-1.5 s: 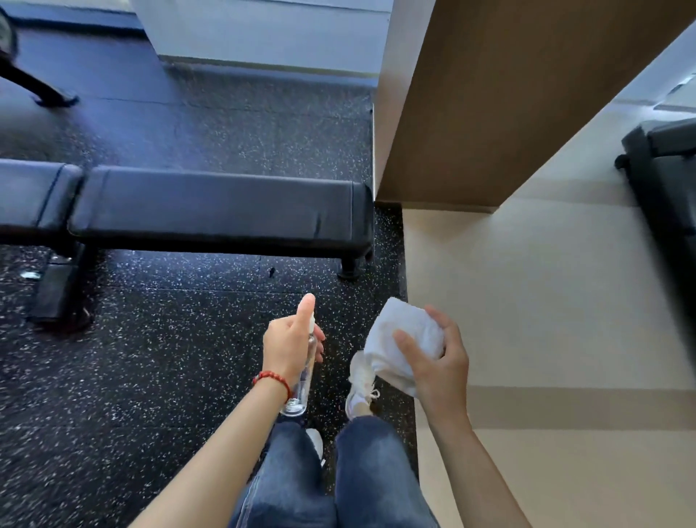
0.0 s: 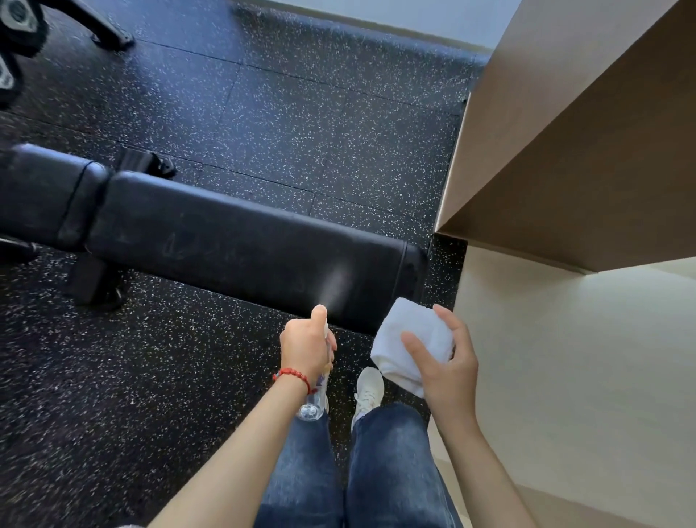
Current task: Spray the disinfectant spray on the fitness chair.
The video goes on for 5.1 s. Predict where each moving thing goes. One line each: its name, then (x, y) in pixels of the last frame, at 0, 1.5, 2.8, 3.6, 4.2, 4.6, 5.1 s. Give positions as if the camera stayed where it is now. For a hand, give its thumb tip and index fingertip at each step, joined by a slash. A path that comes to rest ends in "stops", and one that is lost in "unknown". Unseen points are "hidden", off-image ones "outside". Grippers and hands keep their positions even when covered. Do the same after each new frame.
clear disinfectant spray bottle: (320, 379) (35, 290) outside outside outside outside outside
folded white cloth: (410, 344) (114, 223) outside outside outside outside outside
left hand: (321, 307)/(335, 349) (29, 240)/(53, 262) outside outside outside outside outside
right hand: (402, 333)/(428, 306) (110, 220)/(119, 188) outside outside outside outside outside

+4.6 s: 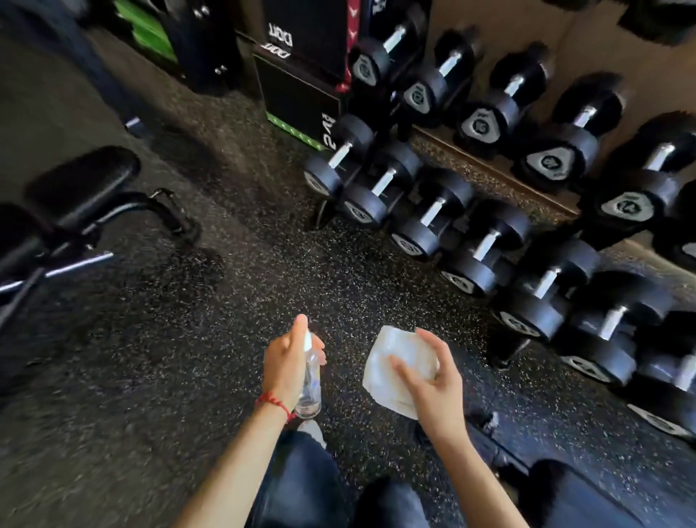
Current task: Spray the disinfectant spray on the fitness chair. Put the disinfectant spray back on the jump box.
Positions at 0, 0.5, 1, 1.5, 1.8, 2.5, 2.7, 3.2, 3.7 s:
clear disinfectant spray bottle: (310, 378) (235, 261) (217, 152) (151, 76) (142, 48) outside outside outside outside
folded white cloth: (399, 369) (304, 228) (273, 114) (198, 51) (187, 27) outside outside outside outside
left hand: (299, 315)/(327, 345) (213, 215)/(236, 245) (192, 116)/(219, 136) (134, 48)/(157, 60) (124, 22)/(146, 36) outside outside outside outside
right hand: (391, 359)/(410, 332) (296, 221)/(308, 199) (265, 109)/(271, 92) (193, 49)/(199, 31) (180, 22)/(190, 13) outside outside outside outside

